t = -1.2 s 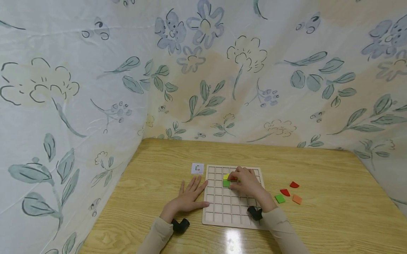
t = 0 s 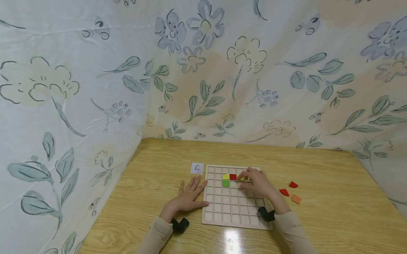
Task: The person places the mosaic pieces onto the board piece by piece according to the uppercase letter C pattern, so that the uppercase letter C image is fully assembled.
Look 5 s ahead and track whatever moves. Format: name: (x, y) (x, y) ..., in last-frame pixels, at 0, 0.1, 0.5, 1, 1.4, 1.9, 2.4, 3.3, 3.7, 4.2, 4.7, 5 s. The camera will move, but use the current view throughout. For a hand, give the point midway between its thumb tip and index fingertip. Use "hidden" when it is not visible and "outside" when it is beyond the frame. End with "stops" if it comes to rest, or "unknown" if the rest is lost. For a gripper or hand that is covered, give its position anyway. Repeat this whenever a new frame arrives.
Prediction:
green square tile: (279, 200) (279, 200) (279, 200) (279, 200) (279, 200) (278, 198) (279, 199) (270, 194) (258, 190) (245, 188) (235, 186) (232, 187)
right hand: (240, 185) (242, 185) (251, 186) (265, 189) (271, 193) (280, 198) (283, 199) (274, 195) (262, 192) (248, 190) (239, 188) (235, 188)

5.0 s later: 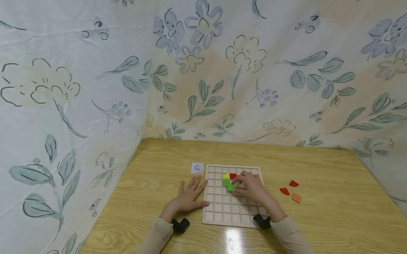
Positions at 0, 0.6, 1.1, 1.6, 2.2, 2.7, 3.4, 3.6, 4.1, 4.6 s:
right hand: (234, 189) (229, 193) (229, 194) (230, 193) (231, 193) (236, 192) (254, 190) (261, 190) (277, 191) (286, 194)

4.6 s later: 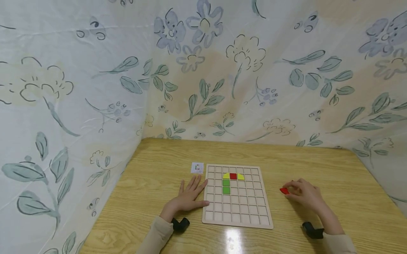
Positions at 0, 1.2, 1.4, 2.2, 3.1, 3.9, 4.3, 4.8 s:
red quarter-circle tile: (284, 190) (278, 191) (274, 192) (258, 192) (237, 195) (228, 198) stops
right hand: (286, 192) (283, 194) (279, 194) (262, 196) (242, 198) (231, 201) stops

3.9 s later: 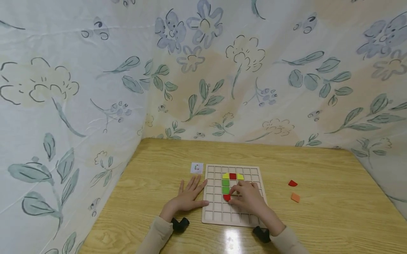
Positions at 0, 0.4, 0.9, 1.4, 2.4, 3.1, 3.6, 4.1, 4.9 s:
right hand: (231, 201) (231, 201) (231, 202) (232, 201) (259, 191) (286, 192) (294, 194) (299, 198) (297, 199)

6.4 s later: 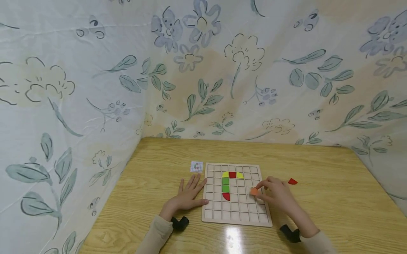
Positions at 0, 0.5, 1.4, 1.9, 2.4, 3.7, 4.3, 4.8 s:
orange square tile: (254, 192) (244, 195) (233, 200) stops
right hand: (257, 194) (246, 197) (236, 203) (236, 201) (238, 201) (273, 189) (289, 186) (294, 185)

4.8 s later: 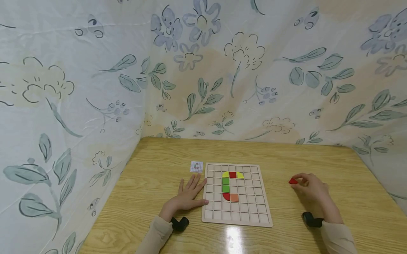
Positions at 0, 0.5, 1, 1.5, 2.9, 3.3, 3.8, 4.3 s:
red quarter-circle tile: (293, 181) (293, 181) (288, 179) (279, 180) (248, 194) (245, 197) (242, 198) hidden
right hand: (294, 182) (293, 182) (288, 181) (279, 181) (248, 196) (245, 199) (242, 200) unknown

